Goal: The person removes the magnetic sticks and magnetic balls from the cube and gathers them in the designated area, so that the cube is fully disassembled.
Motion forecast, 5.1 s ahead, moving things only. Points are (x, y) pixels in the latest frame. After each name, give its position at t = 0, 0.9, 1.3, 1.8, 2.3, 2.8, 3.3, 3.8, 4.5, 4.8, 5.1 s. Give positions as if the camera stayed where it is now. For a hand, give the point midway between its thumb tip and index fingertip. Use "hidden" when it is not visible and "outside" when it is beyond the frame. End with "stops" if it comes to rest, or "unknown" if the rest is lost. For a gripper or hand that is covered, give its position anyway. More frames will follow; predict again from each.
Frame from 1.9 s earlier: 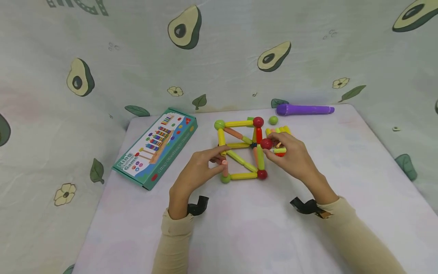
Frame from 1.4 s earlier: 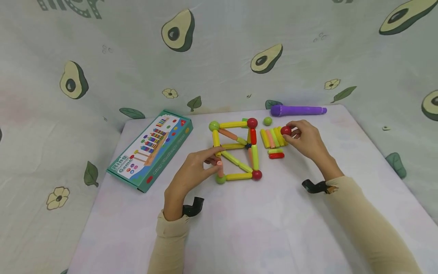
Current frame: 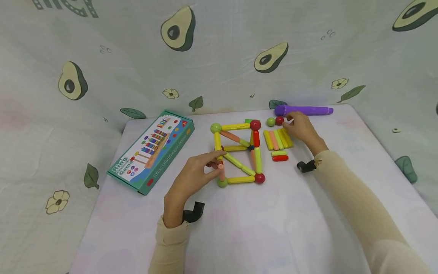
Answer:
pink magnetic stick: (222, 172) (222, 172) (224, 172) (241, 176) (295, 130) (295, 131) (291, 135) stops
yellow magnetic stick: (218, 142) (218, 142) (218, 142) (218, 142) (218, 142) (218, 142) (218, 142) (218, 142) (217, 146) (216, 146) (215, 153)
left hand: (225, 163) (225, 160) (224, 158) (225, 159) (226, 159) (226, 159) (225, 158) (209, 137) (212, 126) (215, 126) (216, 126)
right hand: (287, 121) (229, 175) (224, 182) (241, 184) (299, 136) (300, 136) (300, 139) (269, 157) (223, 152) (219, 151) (217, 161)

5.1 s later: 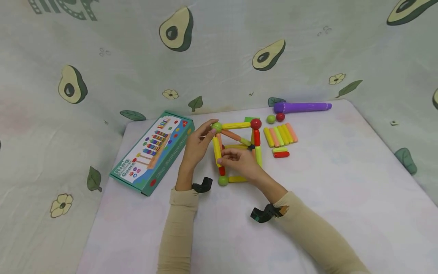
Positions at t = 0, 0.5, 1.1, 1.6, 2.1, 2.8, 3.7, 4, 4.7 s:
yellow magnetic stick: (218, 151) (241, 152) (289, 128) (298, 128) (296, 131) stops
light green magnetic stick: (259, 157) (259, 157) (259, 157) (259, 157) (259, 157) (259, 157) (260, 160) (266, 152) (307, 122)
left hand: (217, 125) (216, 126) (217, 126) (217, 126) (217, 126) (252, 142) (258, 139) stops
right hand: (220, 159) (246, 161) (295, 134) (306, 131) (304, 133) (268, 160) (261, 169) (268, 161) (312, 127)

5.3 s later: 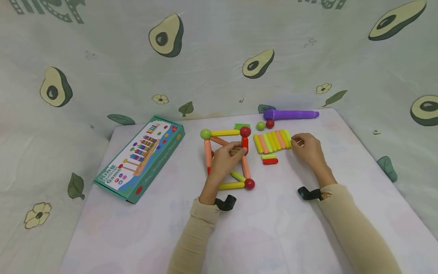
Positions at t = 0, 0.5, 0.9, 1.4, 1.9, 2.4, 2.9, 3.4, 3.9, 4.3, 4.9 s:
short red magnetic stick: (245, 143) (247, 141) (248, 139) (248, 142) (249, 147) (272, 158) (271, 166) stops
left hand: (246, 147) (244, 141) (245, 132) (240, 130) (240, 130) (208, 129) (198, 133) (202, 135) (208, 133) stops
right hand: (294, 141) (251, 141) (252, 142) (251, 146) (254, 150) (278, 159) (280, 169) (259, 172) (220, 168) (215, 177) (210, 178)

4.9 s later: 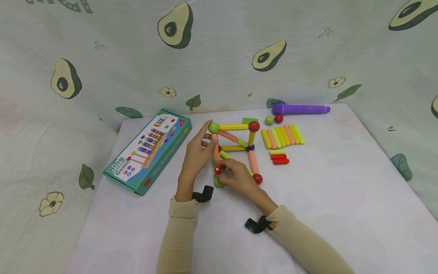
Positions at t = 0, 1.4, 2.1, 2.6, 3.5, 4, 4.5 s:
short red magnetic stick: (218, 170) (283, 163) (280, 166) stops
pink magnetic stick: (216, 150) (216, 150) (216, 150) (216, 148) (220, 161) (268, 151) (301, 131)
right hand: (217, 173) (286, 166) (273, 167) (225, 153) (224, 167) (271, 157) (306, 134)

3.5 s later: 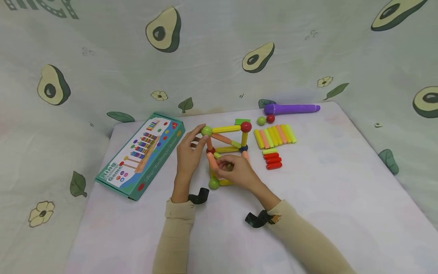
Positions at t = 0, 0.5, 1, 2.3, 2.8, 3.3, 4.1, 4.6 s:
pink magnetic stick: (213, 163) (259, 152) (291, 131) stops
left hand: (206, 130) (206, 131) (206, 131) (207, 131) (207, 130) (210, 129) (230, 131) (231, 130)
right hand: (217, 169) (263, 157) (296, 133) (301, 132) (262, 154) (255, 133) (244, 129) (250, 124)

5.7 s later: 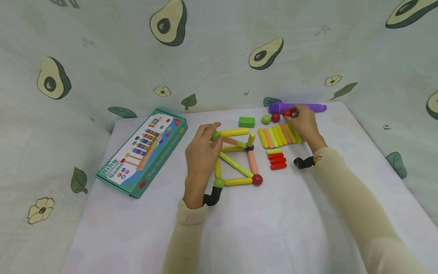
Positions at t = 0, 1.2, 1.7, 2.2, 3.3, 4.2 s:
red magnetic ball: (288, 113) hidden (280, 117) stops
yellow magnetic stick: (234, 132) (233, 132) (233, 135) (236, 142) (307, 132) (306, 133)
right hand: (290, 113) (269, 120) (242, 136) (248, 143) (316, 137) (268, 141)

